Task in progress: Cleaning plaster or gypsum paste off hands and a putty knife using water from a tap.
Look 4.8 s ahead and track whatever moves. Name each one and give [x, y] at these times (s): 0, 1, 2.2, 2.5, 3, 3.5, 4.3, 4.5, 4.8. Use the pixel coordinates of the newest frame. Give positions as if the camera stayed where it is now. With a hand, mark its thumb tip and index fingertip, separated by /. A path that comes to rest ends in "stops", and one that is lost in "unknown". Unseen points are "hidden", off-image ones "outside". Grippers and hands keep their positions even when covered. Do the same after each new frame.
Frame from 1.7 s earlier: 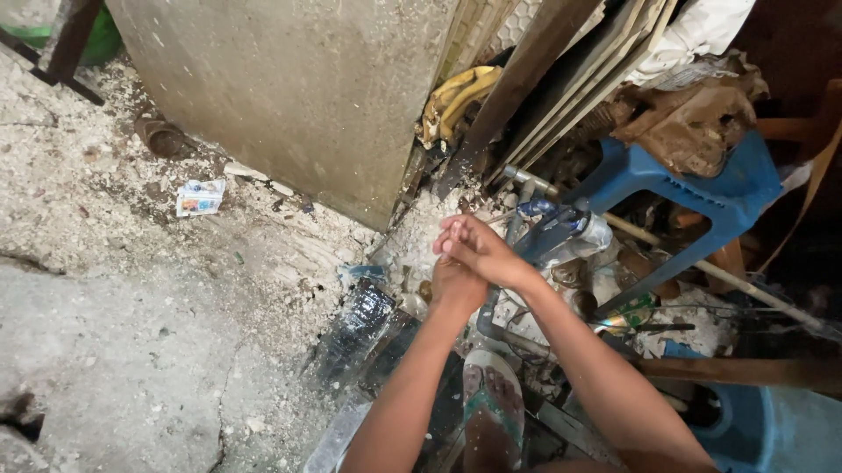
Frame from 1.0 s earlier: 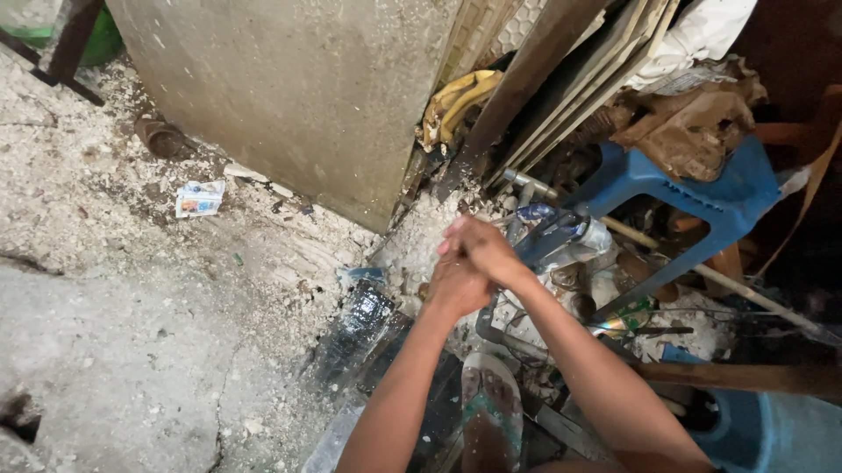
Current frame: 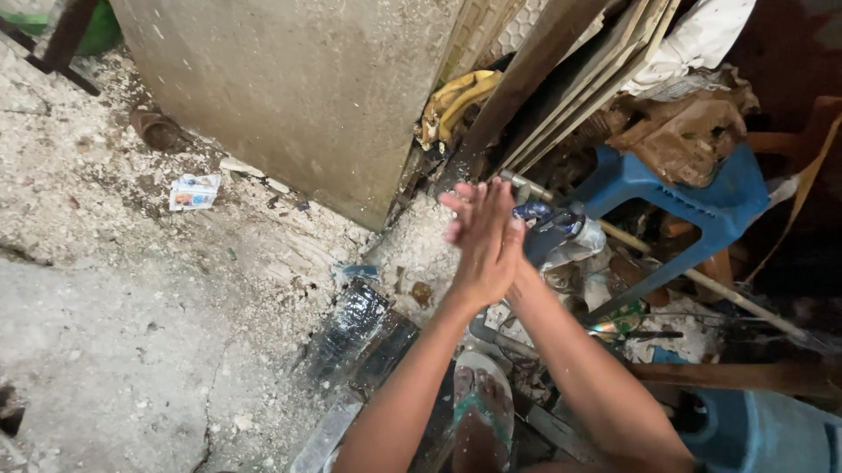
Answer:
left hand: [517, 217]/[507, 179] [513, 215]/[510, 198] [476, 220]/[479, 212] [507, 251]/[474, 216] [551, 269]/[486, 236] [480, 215]/[474, 221] [502, 236]/[504, 208] [531, 259]/[501, 223] [593, 308]/[527, 263]
right hand: [491, 196]/[476, 194] [499, 218]/[481, 189] [486, 229]/[469, 209] [484, 212]/[467, 210] [442, 176]/[433, 192] [457, 230]/[456, 215] [491, 195]/[463, 205] [476, 214]/[450, 193] [422, 196]/[419, 215]

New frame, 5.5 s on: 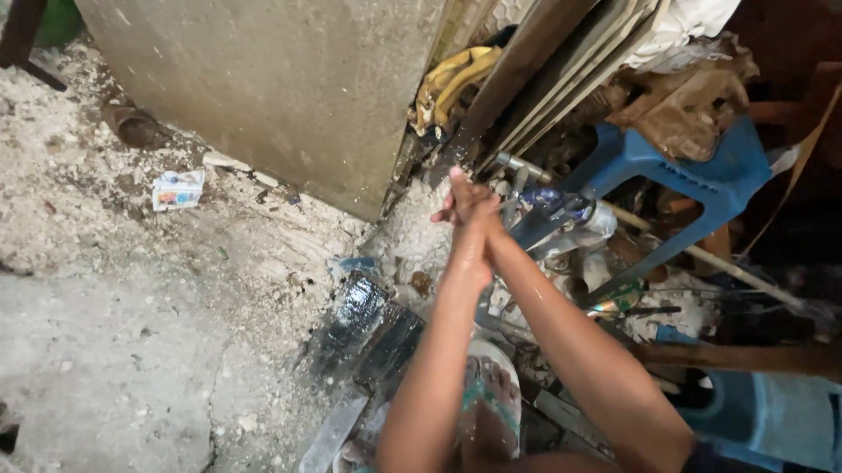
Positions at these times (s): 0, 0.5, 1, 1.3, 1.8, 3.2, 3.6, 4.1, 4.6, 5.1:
left hand: [500, 199]/[485, 202] [474, 197]/[474, 211] [472, 205]/[462, 195] [478, 220]/[468, 162] [483, 228]/[489, 185] [479, 191]/[473, 199] [472, 180]/[472, 183] [469, 222]/[474, 198] [556, 273]/[504, 254] [526, 238]/[481, 235]
right hand: [455, 173]/[444, 209] [466, 203]/[452, 232] [473, 179]/[456, 200] [469, 174]/[454, 191] [482, 162]/[468, 187] [459, 205]/[475, 210] [441, 240]/[479, 210] [443, 195]/[446, 206] [420, 199]/[422, 207] [448, 183]/[438, 201]

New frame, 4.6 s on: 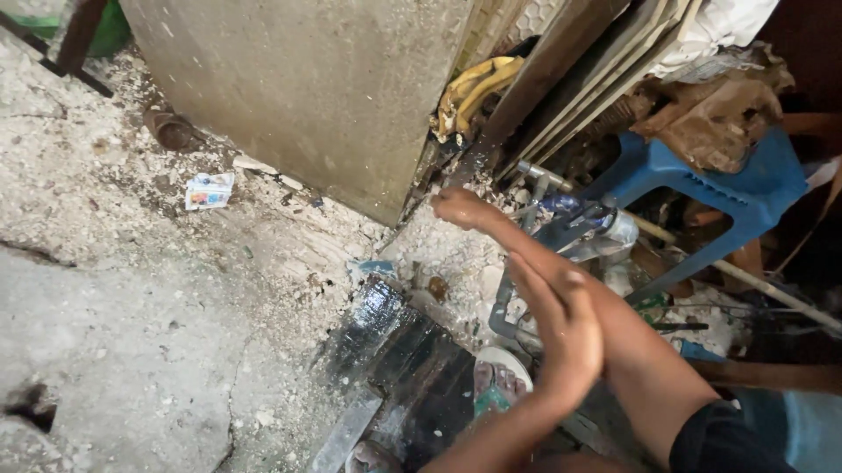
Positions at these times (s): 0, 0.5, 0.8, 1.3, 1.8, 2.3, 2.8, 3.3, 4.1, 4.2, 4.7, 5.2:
small blue plastic putty knife: [374, 267] [374, 267] [374, 267] [374, 267] [374, 267] [374, 267] [374, 267] [374, 267] [374, 267] [374, 267] [375, 248] [460, 221]
left hand: [569, 275]/[516, 256] [540, 240]/[495, 237] [518, 204]/[489, 205] [480, 202]/[471, 205] [519, 228]/[510, 203] [499, 211]/[468, 169] [474, 182]/[477, 174] [469, 169]/[490, 184] [364, 251]/[357, 248] [354, 265]/[342, 261] [370, 249]/[367, 251] [459, 217]/[448, 201]
right hand: [434, 199]/[436, 208] [463, 184]/[452, 202] [479, 196]/[459, 208] [458, 233]/[459, 212] [440, 253]/[455, 219] [440, 251]/[446, 213] [463, 240]/[462, 201] [475, 232]/[460, 203] [481, 180]/[469, 190] [477, 181]/[466, 191] [464, 219]/[455, 210] [450, 235]/[451, 245]

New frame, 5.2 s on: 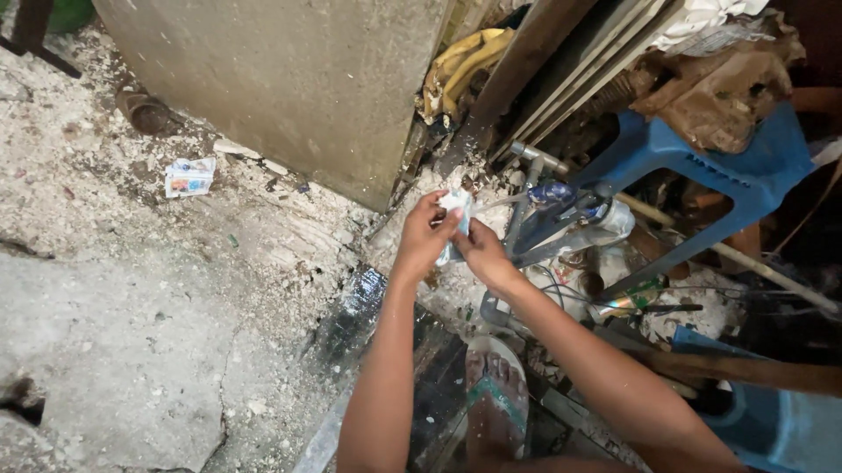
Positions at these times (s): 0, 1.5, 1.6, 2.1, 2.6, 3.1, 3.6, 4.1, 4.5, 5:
small blue plastic putty knife: [457, 221] [468, 222] [472, 216] [466, 225] [458, 218] [461, 225] [488, 224] [486, 229] [477, 198] [466, 194]
left hand: [457, 210]/[444, 193] [465, 193]/[451, 198] [478, 210]/[455, 192] [462, 198]/[475, 207] [482, 213]/[485, 216] [452, 189]/[474, 212] [481, 201]/[486, 205] [463, 203]/[479, 211] [459, 192]/[449, 195] [455, 195]/[467, 209]
right hand: [447, 229]/[448, 239] [459, 243]/[456, 234] [465, 243]/[459, 237] [454, 245]/[461, 257] [461, 250]/[462, 259] [459, 251]/[469, 262] [461, 230]/[464, 225] [467, 235]/[472, 229] [484, 202]/[496, 197] [465, 224]/[461, 233]

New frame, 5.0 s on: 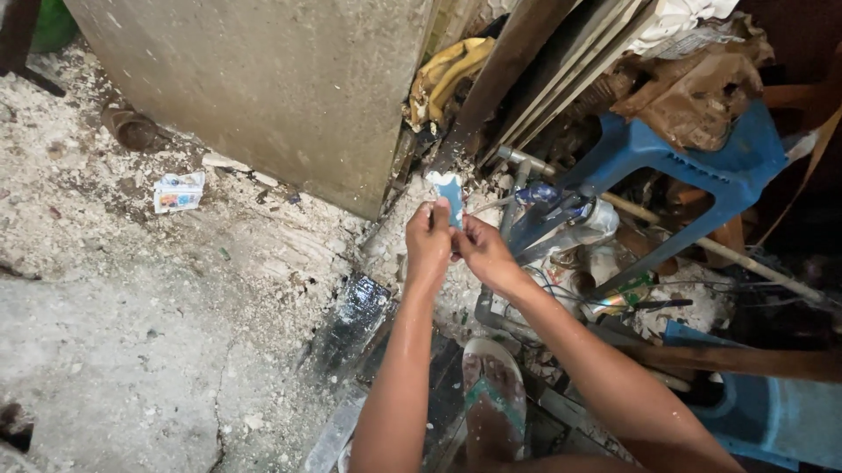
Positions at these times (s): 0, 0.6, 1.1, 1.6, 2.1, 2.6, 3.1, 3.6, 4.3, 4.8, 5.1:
small blue plastic putty knife: [450, 201] [444, 202] [449, 221] [458, 228] [465, 233] [452, 231] [457, 229] [463, 219] [461, 240] [455, 244] [462, 226]
left hand: [443, 202]/[454, 215] [464, 213]/[467, 215] [449, 195]/[452, 205] [459, 201]/[464, 219] [468, 215]/[469, 221] [461, 215]/[455, 211] [464, 211]/[465, 209] [453, 211]/[461, 214] [463, 202]/[469, 210] [461, 193]/[465, 211] [420, 194]/[435, 198]
right hand: [453, 230]/[450, 239] [457, 227]/[460, 242] [451, 238]/[457, 247] [456, 238]/[444, 264] [458, 240]/[445, 262] [452, 250]/[456, 248] [455, 245]/[448, 233] [453, 258]/[464, 207] [447, 262]/[460, 239] [442, 259]/[453, 242] [465, 230]/[467, 226]

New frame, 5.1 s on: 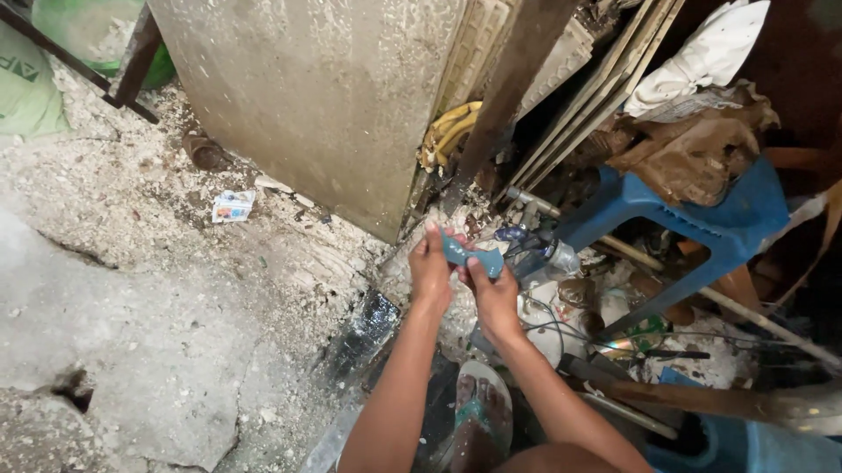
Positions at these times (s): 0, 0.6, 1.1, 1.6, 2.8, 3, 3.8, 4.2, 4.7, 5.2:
small blue plastic putty knife: [471, 256] [468, 270] [478, 284] [487, 298] [460, 283] [467, 278] [486, 223] [471, 223] [464, 224] [479, 226]
left hand: [436, 225]/[449, 230] [459, 226]/[461, 231] [483, 262]/[474, 235] [472, 217]/[474, 219] [461, 212]/[477, 239] [457, 213]/[474, 221] [448, 228]/[456, 230] [481, 270]/[463, 239] [469, 247]/[459, 211] [488, 283]/[486, 250]
right hand: [474, 260]/[476, 257] [471, 287]/[461, 276] [481, 223]/[468, 203] [471, 242]/[460, 255] [465, 258]/[466, 235] [466, 261]/[467, 235] [480, 226]/[463, 232] [486, 219]/[458, 229] [479, 227]/[459, 224] [493, 208]/[465, 226]

